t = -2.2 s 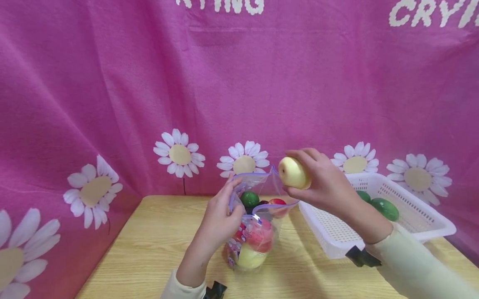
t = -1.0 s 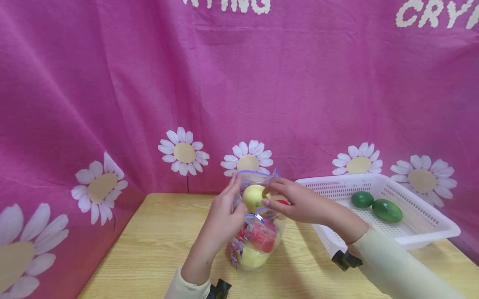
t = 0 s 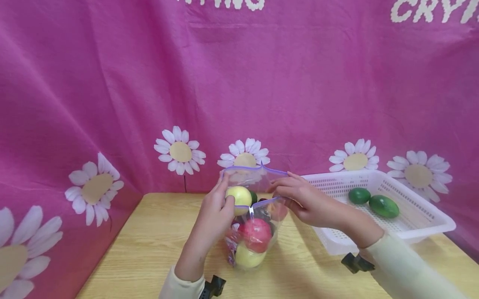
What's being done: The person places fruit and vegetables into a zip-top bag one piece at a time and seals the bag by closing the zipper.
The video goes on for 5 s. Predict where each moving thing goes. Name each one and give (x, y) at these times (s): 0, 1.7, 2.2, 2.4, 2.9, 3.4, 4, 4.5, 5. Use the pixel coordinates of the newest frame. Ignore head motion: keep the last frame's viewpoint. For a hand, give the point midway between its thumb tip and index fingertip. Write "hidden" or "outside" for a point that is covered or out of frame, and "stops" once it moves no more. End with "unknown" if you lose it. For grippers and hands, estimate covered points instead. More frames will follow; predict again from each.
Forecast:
large glossy green fruit: (384, 206) hidden hidden hidden (313, 146) (273, 189) (268, 203) (265, 206) (264, 206)

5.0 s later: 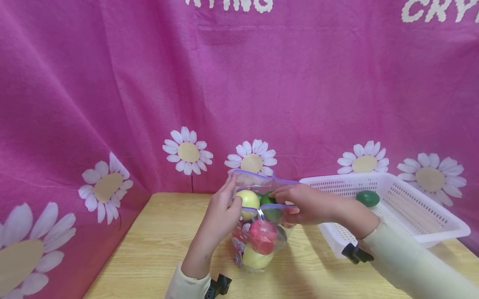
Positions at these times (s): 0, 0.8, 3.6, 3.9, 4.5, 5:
clear zip-top bag with purple zipper: (262, 223) (264, 223) (249, 216) (250, 217) (250, 219) (248, 220)
large glossy green fruit: (271, 207) (253, 196) stops
small dark green fruit: (367, 199) (367, 199) hidden (344, 166) (249, 176) (246, 200)
left hand: (242, 182) (241, 184) (223, 180) (223, 179) (226, 178) (227, 179)
right hand: (281, 212) (273, 200) unknown

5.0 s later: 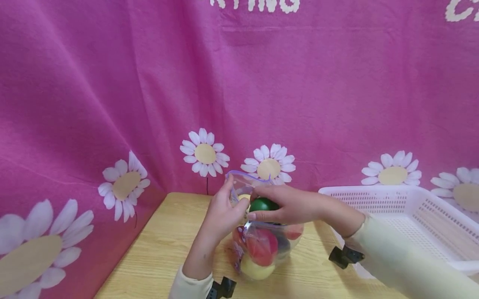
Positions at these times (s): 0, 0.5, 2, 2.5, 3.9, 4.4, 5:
clear zip-top bag with purple zipper: (264, 229) (263, 229) (264, 230) (261, 231) (287, 235) (284, 234) (289, 236)
pale yellow pear: (244, 205) (244, 205) (244, 205) (250, 207) (287, 212) (285, 210) (292, 214)
large glossy green fruit: (273, 205) (273, 205) (273, 205) (275, 217) (318, 227) (314, 228) (318, 233)
small dark green fruit: (264, 208) (270, 224) (270, 227) (258, 233) (268, 227) (270, 235) (276, 249)
left hand: (244, 184) (245, 185) (257, 214) (241, 206) (244, 193) (251, 193) (259, 203)
right hand: (253, 211) (263, 225) (279, 174) (289, 186) (343, 198) (355, 190) (268, 220)

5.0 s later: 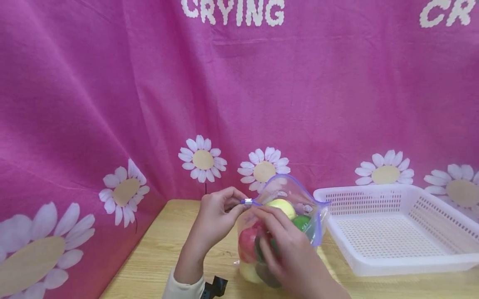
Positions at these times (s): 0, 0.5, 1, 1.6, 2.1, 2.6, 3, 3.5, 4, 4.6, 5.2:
clear zip-top bag with purple zipper: (280, 233) (283, 240) (285, 240) (284, 240) (281, 238) (281, 243) (280, 244) (279, 243) (279, 244) (276, 245) (268, 240)
pale yellow pear: (281, 211) hidden hidden hidden (286, 212) (285, 217) (285, 218) (285, 216) hidden hidden (268, 215)
large glossy green fruit: (303, 226) hidden hidden hidden (308, 228) (312, 234) (310, 237) (309, 229) hidden hidden (293, 225)
small dark green fruit: (266, 245) (282, 252) (287, 253) (284, 230) (271, 229) (269, 237) (268, 237) (266, 233) (269, 235) (268, 234) (248, 229)
left hand: (252, 204) (267, 211) (269, 209) (251, 196) (242, 195) (260, 206) (263, 212) (257, 207) (260, 209) (258, 209) (240, 203)
right hand: (258, 218) (270, 209) (284, 208) (299, 206) (300, 203) (304, 222) (322, 229) (323, 214) (278, 211) (282, 207) (315, 203)

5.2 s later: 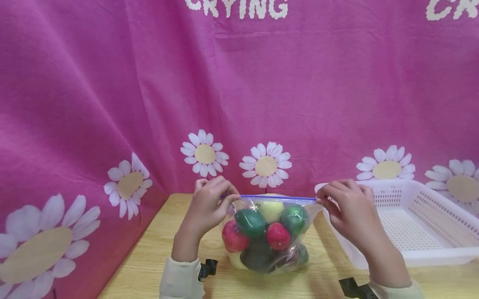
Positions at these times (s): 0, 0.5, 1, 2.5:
left hand: (242, 197) (233, 198) (237, 222) unknown
right hand: (316, 198) (312, 195) (300, 224) unknown

